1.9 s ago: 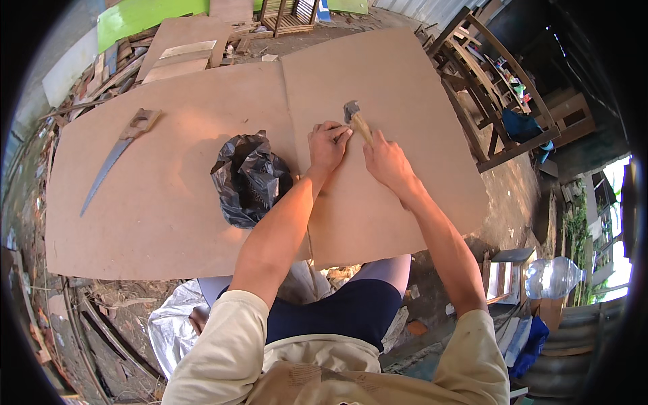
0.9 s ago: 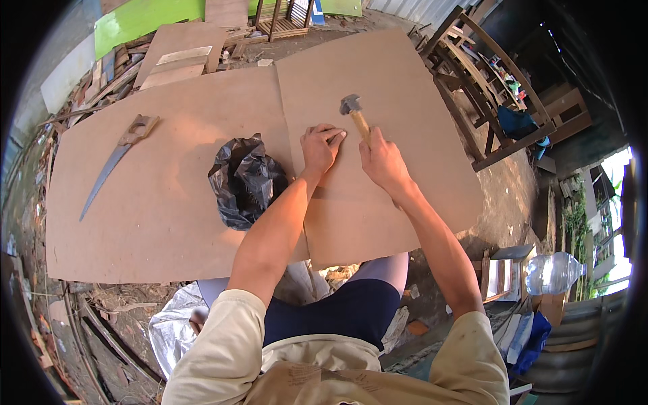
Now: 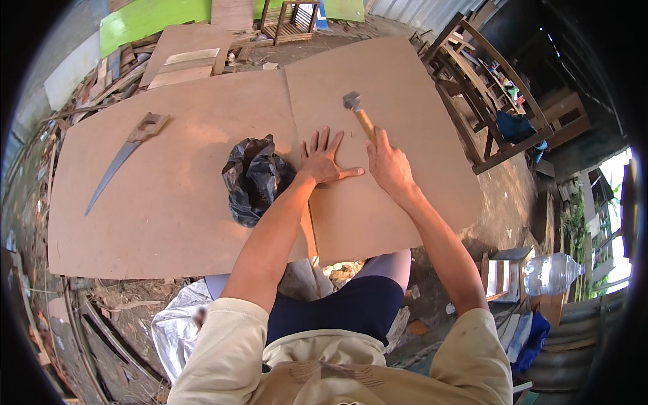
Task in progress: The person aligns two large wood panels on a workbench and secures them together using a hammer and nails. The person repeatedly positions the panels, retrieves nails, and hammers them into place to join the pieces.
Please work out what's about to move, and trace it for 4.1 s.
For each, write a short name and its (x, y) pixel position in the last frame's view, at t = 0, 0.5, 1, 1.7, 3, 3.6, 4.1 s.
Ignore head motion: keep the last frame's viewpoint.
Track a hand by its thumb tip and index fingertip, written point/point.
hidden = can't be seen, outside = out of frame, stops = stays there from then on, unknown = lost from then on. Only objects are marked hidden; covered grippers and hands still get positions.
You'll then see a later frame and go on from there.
claw hammer with wooden handle: (364, 122) (379, 118) (364, 127) (370, 136) (402, 161) (383, 163) (272, 156)
right hand: (370, 143)/(379, 136) (381, 140)/(392, 138) (370, 148)/(381, 147) (373, 152)/(384, 153) (395, 171)/(395, 187) (368, 177)/(377, 187) (264, 181)/(272, 175)

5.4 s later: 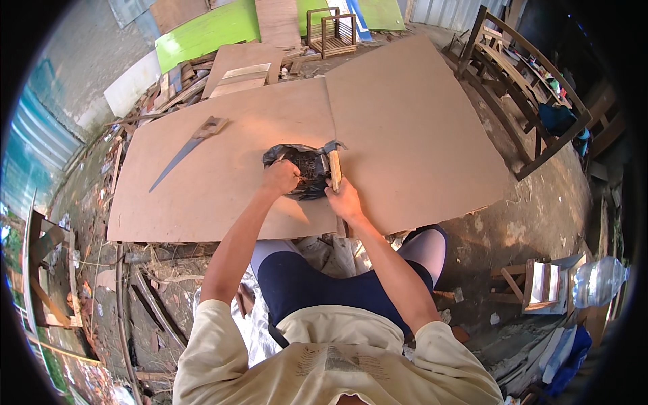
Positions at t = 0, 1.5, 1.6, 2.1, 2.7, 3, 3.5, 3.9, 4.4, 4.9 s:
claw hammer with wooden handle: (335, 168) (421, 181) (454, 172) (488, 166) (488, 168) (492, 171) (485, 172) (479, 173) (488, 169) (478, 165)
small metal nail: hidden (396, 200) (406, 189) (438, 161) (454, 156) (456, 160) (462, 161) stops
left hand: (298, 178)/(297, 177) (393, 204)/(391, 199) (407, 195)/(403, 193) (439, 166)/(437, 161) (452, 158)/(450, 156) (454, 162)/(454, 158) (460, 166)/(461, 162) stops
right hand: (329, 188)/(333, 184) (402, 199)/(408, 199) (436, 192)/(442, 191) (474, 185)/(480, 179) (473, 188)/(479, 183) (476, 188)/(481, 182) (480, 189)/(487, 193) (478, 191)/(488, 192) (481, 190)/(489, 197) (472, 189)/(482, 197)

